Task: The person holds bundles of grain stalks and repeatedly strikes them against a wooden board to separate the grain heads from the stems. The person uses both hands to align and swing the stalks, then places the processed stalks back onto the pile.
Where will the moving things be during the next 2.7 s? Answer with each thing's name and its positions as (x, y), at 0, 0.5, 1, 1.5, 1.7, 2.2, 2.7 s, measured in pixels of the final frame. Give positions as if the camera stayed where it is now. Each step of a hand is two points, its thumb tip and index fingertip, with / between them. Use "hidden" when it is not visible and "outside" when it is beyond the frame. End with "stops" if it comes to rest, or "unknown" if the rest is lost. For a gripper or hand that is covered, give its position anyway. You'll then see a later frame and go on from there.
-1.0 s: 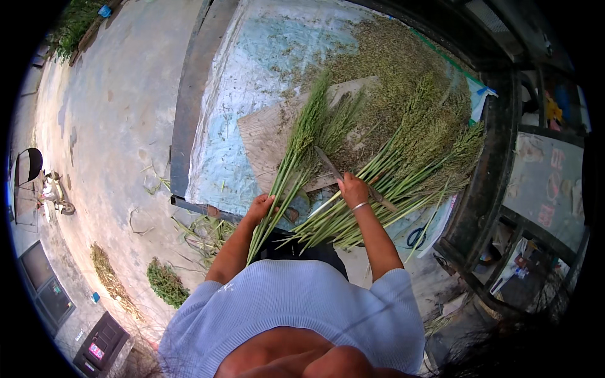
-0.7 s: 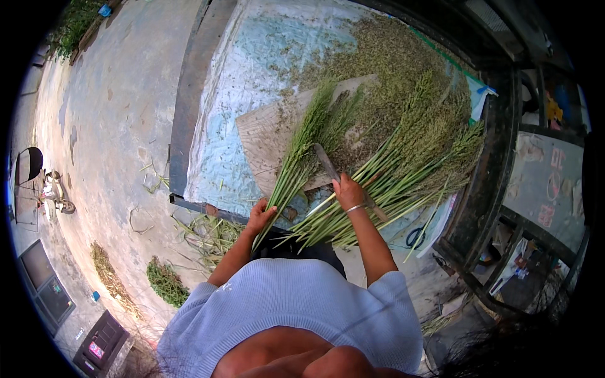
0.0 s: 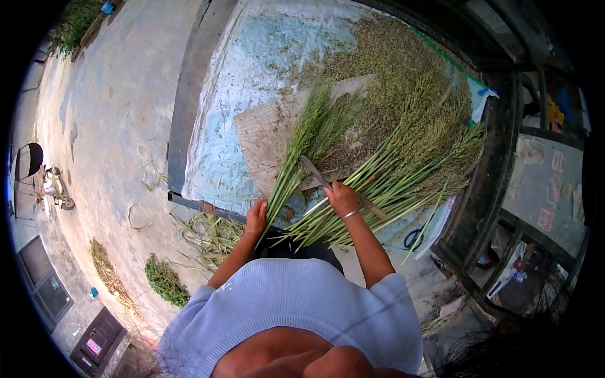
small bundle of green grain stalks: (296, 157) (298, 156) (300, 151) (301, 151) (301, 150) (306, 154) (310, 146)
long metal blade with wooden handle: (338, 191) (339, 190) (347, 185) (334, 177) (374, 161) (336, 177) (337, 155)
left hand: (269, 205)/(269, 204) (278, 215)/(279, 211) (281, 197)/(279, 208) (274, 191)/(275, 205) (272, 192)/(271, 206) (283, 200)/(284, 210) (281, 197)/(278, 203)
right hand: (325, 190)/(335, 190) (330, 189)/(341, 190) (326, 180)/(335, 179) (324, 171)/(334, 172) (359, 153)/(367, 158) (317, 179)/(325, 178) (324, 152)/(334, 152)

